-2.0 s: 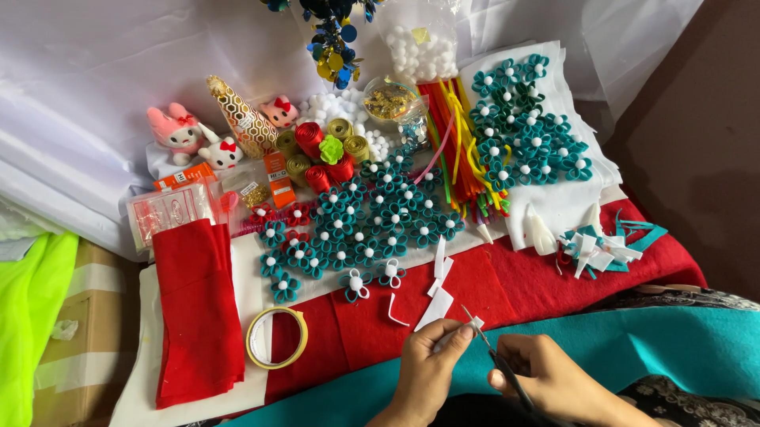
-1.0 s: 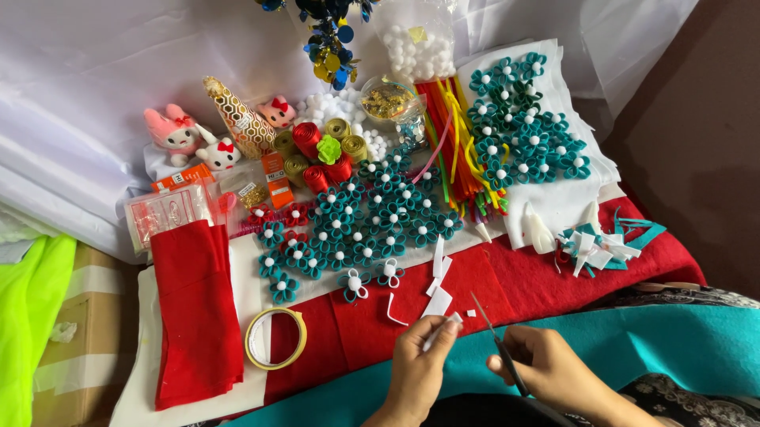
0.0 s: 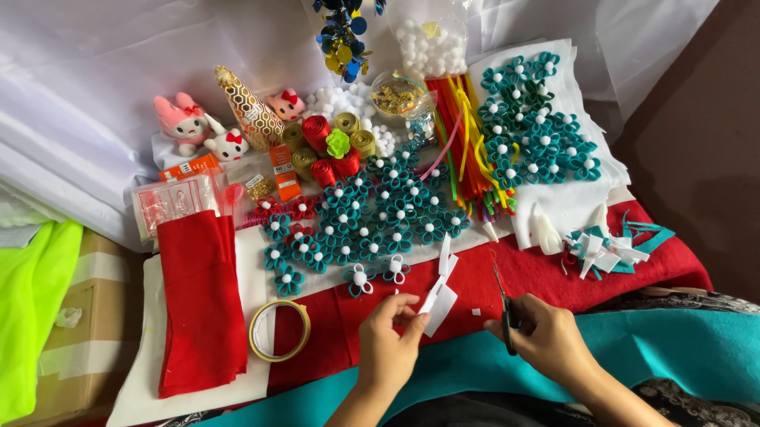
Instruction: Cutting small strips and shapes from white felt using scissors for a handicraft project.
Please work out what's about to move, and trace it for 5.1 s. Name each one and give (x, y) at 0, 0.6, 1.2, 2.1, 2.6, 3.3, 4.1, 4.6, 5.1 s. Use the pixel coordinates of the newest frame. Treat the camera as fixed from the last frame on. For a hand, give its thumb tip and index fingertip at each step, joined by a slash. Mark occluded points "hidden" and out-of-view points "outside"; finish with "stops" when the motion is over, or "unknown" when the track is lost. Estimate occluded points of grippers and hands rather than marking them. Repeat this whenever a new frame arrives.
black-handled scissors: (506, 308) (504, 308) (505, 303) (506, 294) (509, 290) (510, 291) (520, 280) (519, 273) (519, 273)
wide white felt piece: (441, 310) (441, 310) (441, 310) (441, 310) (441, 310) (441, 310) (441, 310) (453, 301) (462, 297)
narrow white felt strip: (445, 253) (445, 253) (445, 253) (445, 245) (424, 284) hidden hidden hidden (461, 310)
left hand: (427, 316)/(419, 301) (415, 309)/(414, 304) (414, 309)/(414, 303) (444, 277)/(448, 266) (440, 288)/(445, 279) (441, 312)/(436, 299) (435, 317)/(431, 307) (433, 319)/(443, 299) (447, 318)/(459, 303)
right hand: (489, 325)/(517, 329) (488, 333)/(511, 326) (489, 328)/(505, 316) (482, 315)/(503, 315) (482, 313)/(502, 313) (481, 313)/(500, 312) (494, 306)/(498, 298) (471, 316)/(466, 294) (482, 312)/(479, 309)

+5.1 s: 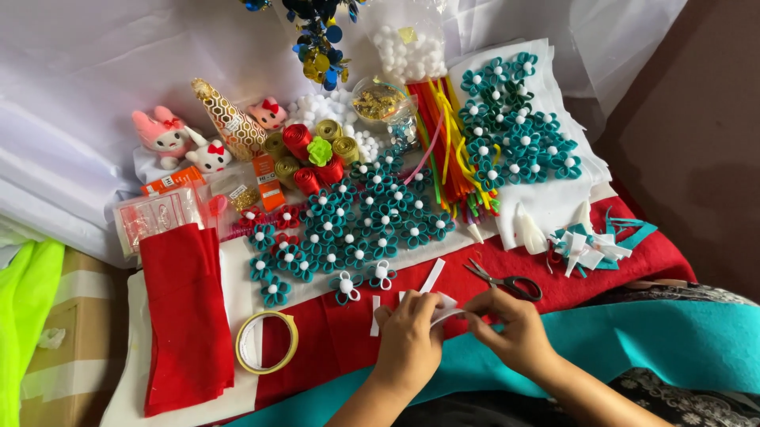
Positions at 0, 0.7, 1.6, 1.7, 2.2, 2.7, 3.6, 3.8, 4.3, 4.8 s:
wide white felt piece: (442, 304) (434, 322) (445, 333) (446, 334) (448, 327) (433, 309) (428, 302) stops
narrow white felt strip: (446, 316) (464, 353) (461, 337) (462, 337) (461, 331) (443, 308) (435, 300) stops
left hand: (435, 323)/(445, 308) (444, 340)/(447, 299) (436, 342)/(458, 315) (438, 343)/(456, 315) (450, 354)/(459, 306) (446, 330)/(435, 292) (441, 334)/(428, 281) stops
right hand: (468, 316)/(465, 313) (481, 328)/(475, 325) (481, 312)/(477, 313) (480, 313)/(476, 314) (474, 313)/(472, 315) (462, 317)/(462, 311) (443, 326)/(450, 327) stops

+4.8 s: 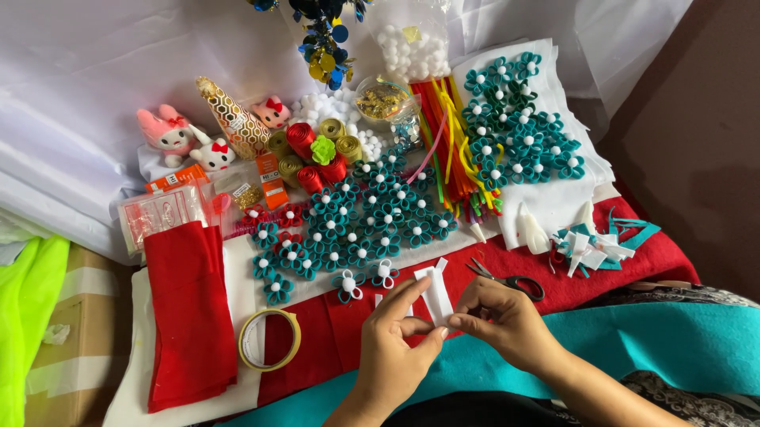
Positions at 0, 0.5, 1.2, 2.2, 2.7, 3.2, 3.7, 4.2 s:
wide white felt piece: (433, 298) (428, 297) (420, 298) (421, 299) (422, 300) (434, 308) (451, 319) (452, 324)
narrow white felt strip: (439, 295) (437, 295) (429, 297) (429, 298) (430, 299) (440, 308) (455, 320) (456, 325)
left hand: (448, 331)/(431, 276) (444, 329)/(423, 277) (433, 331)/(415, 277) (433, 331)/(416, 278) (434, 332)/(416, 278) (444, 341)/(427, 281) (454, 352)/(451, 290) (456, 360)/(450, 296)
right hand: (449, 321)/(459, 325) (449, 316)/(456, 319) (481, 295)/(470, 314) (483, 295)/(468, 313) (483, 297)/(466, 310) (463, 290)/(457, 296) (463, 298)/(461, 296) (460, 298)/(466, 290)

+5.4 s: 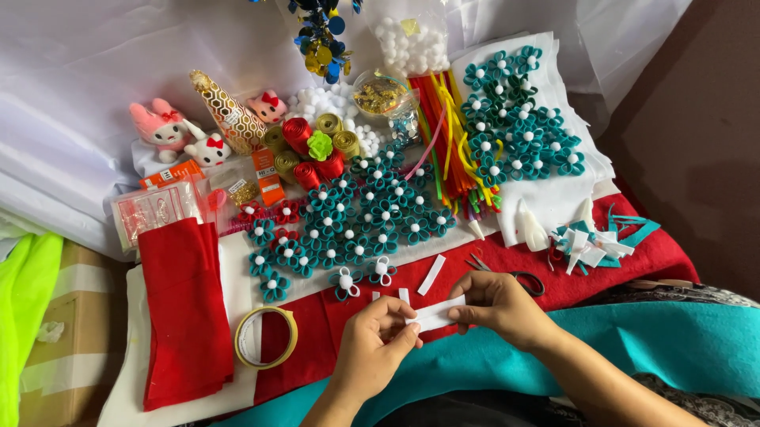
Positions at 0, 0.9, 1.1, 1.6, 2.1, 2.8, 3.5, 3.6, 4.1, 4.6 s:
black-handled scissors: (505, 278) (505, 278) (505, 278) (505, 278) (494, 278) (538, 289) (431, 364) (429, 364) (429, 363) (434, 350)
wide white felt piece: (436, 314) (429, 299) (421, 307) (415, 318) (459, 276) (473, 281) stops
narrow white felt strip: (436, 318) (426, 301) (418, 308) (410, 317) (398, 306) (418, 316) (432, 319) (432, 320) (434, 322) (416, 319)
left hand: (420, 326)/(417, 319) (423, 316)/(424, 300) (416, 309)/(422, 307) (402, 306)/(402, 293) (382, 303)/(382, 294) (428, 333)/(406, 284) (447, 349)/(421, 289) (448, 350)/(420, 289) (451, 352)/(419, 290) (418, 321)/(405, 302)
right hand: (450, 315)/(452, 306) (444, 308)/(453, 301) (434, 320)/(441, 320) (424, 345)/(433, 350) (470, 290)/(474, 305) (549, 314)/(575, 312) (456, 370)/(480, 371) (454, 370)/(481, 371) (450, 370)/(471, 371) (459, 359)/(473, 359)

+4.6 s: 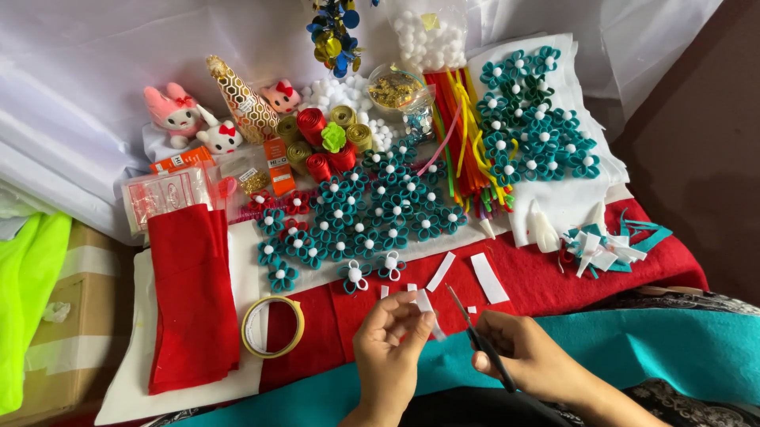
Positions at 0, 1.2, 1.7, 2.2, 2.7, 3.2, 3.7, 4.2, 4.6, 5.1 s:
black-handled scissors: (477, 339) (467, 345) (463, 346) (465, 345) (465, 343) (468, 343) stops
narrow white felt strip: (430, 314) (441, 319) (441, 321) (443, 322) (443, 321) (451, 322) stops
left hand: (432, 316)/(419, 296) (439, 319)/(415, 289) (439, 320)/(416, 289) (440, 316)/(417, 287) (439, 313)/(415, 282) (447, 314)/(420, 279) (443, 306)/(415, 270) (448, 309)/(418, 270) stops
right hand: (472, 356)/(485, 357) (450, 380)/(486, 353) (451, 379)/(484, 357) (454, 379)/(483, 360) (454, 374)/(483, 359) (460, 368)/(478, 357) (459, 365)/(471, 359) (460, 361)/(477, 359) (460, 362)/(483, 358) (457, 356)/(482, 356)

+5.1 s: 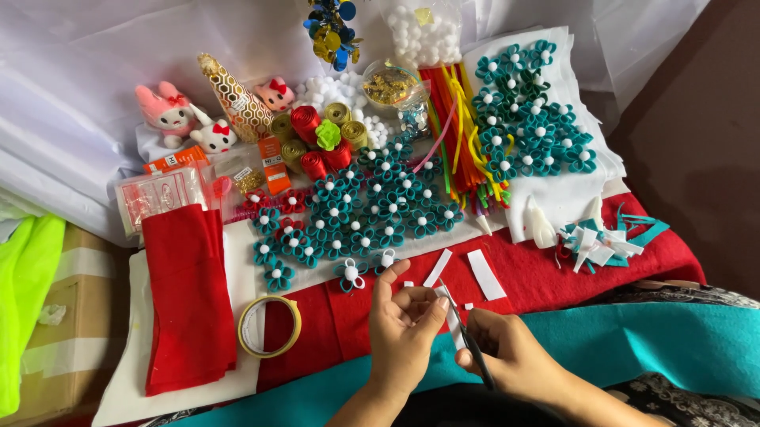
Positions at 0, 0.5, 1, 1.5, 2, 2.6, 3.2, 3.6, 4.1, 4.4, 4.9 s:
black-handled scissors: (468, 336) (469, 331) (471, 329) (471, 325) (478, 321) (548, 262) (474, 327) (470, 332) (468, 331) (467, 329) (523, 276)
narrow white felt strip: (452, 318) (455, 314) (456, 312) (457, 308) (450, 303) (431, 284) (448, 298) (447, 299) (446, 299) (447, 296) (423, 284)
left hand: (446, 301)/(413, 262) (448, 297)/(416, 260) (450, 295)/(416, 257) (453, 291)/(419, 254) (443, 287)/(415, 261) (432, 293)/(415, 263) (451, 312)/(438, 267) (445, 302)/(439, 269) (446, 303)/(434, 268) (447, 300)/(433, 265) (415, 288)/(418, 268)
right hand: (454, 353)/(479, 353) (456, 351)/(486, 350) (455, 348)/(486, 349) (454, 343)/(487, 346) (462, 339)/(492, 343) (569, 252)/(518, 269) (463, 349)/(486, 343) (457, 357)/(482, 346) (453, 355)/(484, 348) (454, 355)/(486, 348) (509, 290)/(510, 301)

